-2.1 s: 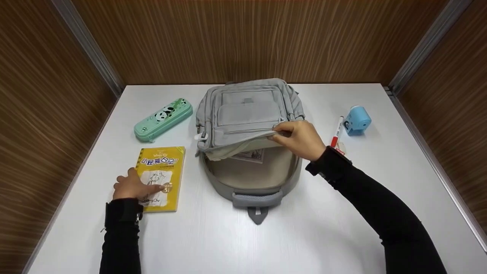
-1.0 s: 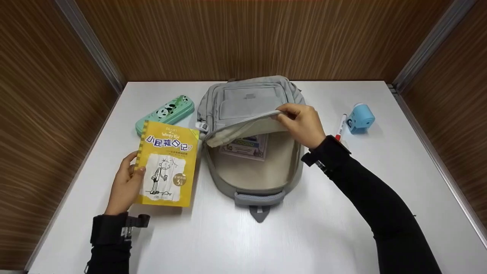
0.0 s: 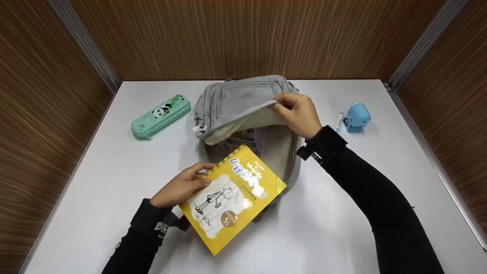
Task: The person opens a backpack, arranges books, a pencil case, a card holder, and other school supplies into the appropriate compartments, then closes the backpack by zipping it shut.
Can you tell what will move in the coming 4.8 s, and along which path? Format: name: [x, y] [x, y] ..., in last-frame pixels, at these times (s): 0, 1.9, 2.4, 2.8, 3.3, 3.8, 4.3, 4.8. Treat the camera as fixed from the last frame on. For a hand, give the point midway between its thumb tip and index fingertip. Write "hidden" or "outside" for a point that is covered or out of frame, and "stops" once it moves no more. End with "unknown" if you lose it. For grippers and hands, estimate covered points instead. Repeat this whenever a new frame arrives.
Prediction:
yellow book: [232, 198] hidden [254, 144] [254, 145] [253, 147] hidden hidden hidden
right hand: [276, 103] [278, 112] [277, 111] [276, 111] [277, 122] [272, 163] [251, 174] [262, 171]

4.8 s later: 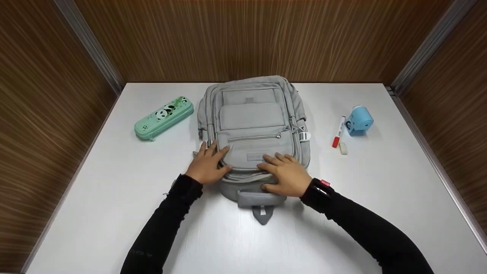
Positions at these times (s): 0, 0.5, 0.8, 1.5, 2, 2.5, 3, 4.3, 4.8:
left hand: [234, 154] [245, 162] [252, 166] [239, 141] [235, 139] [237, 147] [246, 159] [258, 166] [259, 169]
right hand: [264, 174] [282, 171] [291, 168] [273, 172] [266, 173] [274, 165] [281, 153] [283, 168] [278, 183]

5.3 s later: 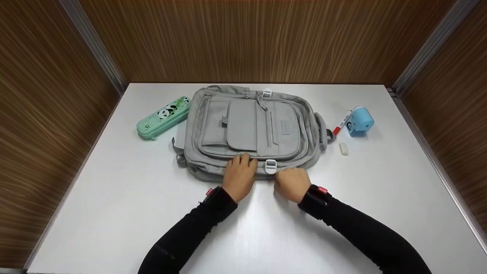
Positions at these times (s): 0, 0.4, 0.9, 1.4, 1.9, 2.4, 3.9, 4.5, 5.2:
left hand: [256, 165] [256, 166] [247, 166] [239, 165] [228, 159] [270, 166] [285, 182] [270, 183] [245, 178]
right hand: [287, 180] [294, 176] [294, 176] [305, 175] [318, 172] [306, 172] [331, 154] [337, 154] [330, 157]

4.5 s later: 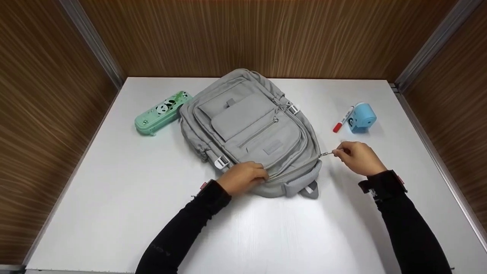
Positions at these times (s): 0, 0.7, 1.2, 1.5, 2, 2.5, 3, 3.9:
left hand: [270, 181] [245, 175] [282, 171] [302, 167] [307, 165] [294, 175] [273, 181] [242, 184]
right hand: [339, 151] [332, 154] [325, 159] [324, 160] [325, 151] [323, 149] [323, 150] [317, 147]

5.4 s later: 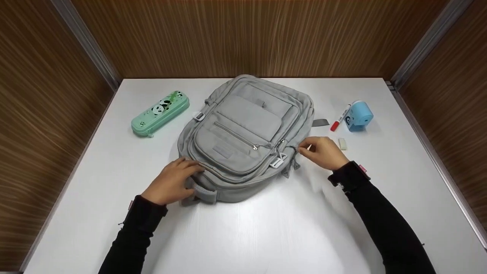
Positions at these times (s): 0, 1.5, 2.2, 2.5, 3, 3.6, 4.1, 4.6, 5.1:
left hand: [204, 178] [215, 181] [215, 181] [215, 181] [215, 181] [215, 179] [229, 181] [246, 180] [221, 172]
right hand: [301, 149] [289, 152] [288, 154] [285, 153] [279, 150] [292, 147] [289, 154] [284, 164] [300, 155]

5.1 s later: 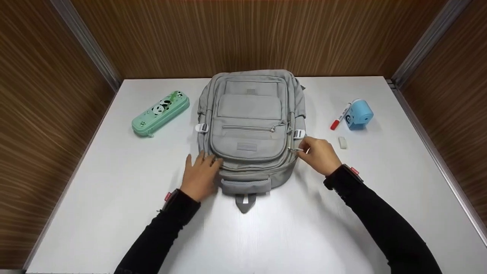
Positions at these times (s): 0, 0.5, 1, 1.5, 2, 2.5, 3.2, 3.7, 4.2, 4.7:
left hand: [225, 170] [221, 168] [225, 171] [240, 177] [246, 179] [252, 173] [266, 177] [224, 152] [221, 144] [219, 144]
right hand: [303, 149] [302, 150] [298, 155] [299, 156] [302, 158] [307, 156] [280, 170] [296, 162] [295, 164] [280, 176]

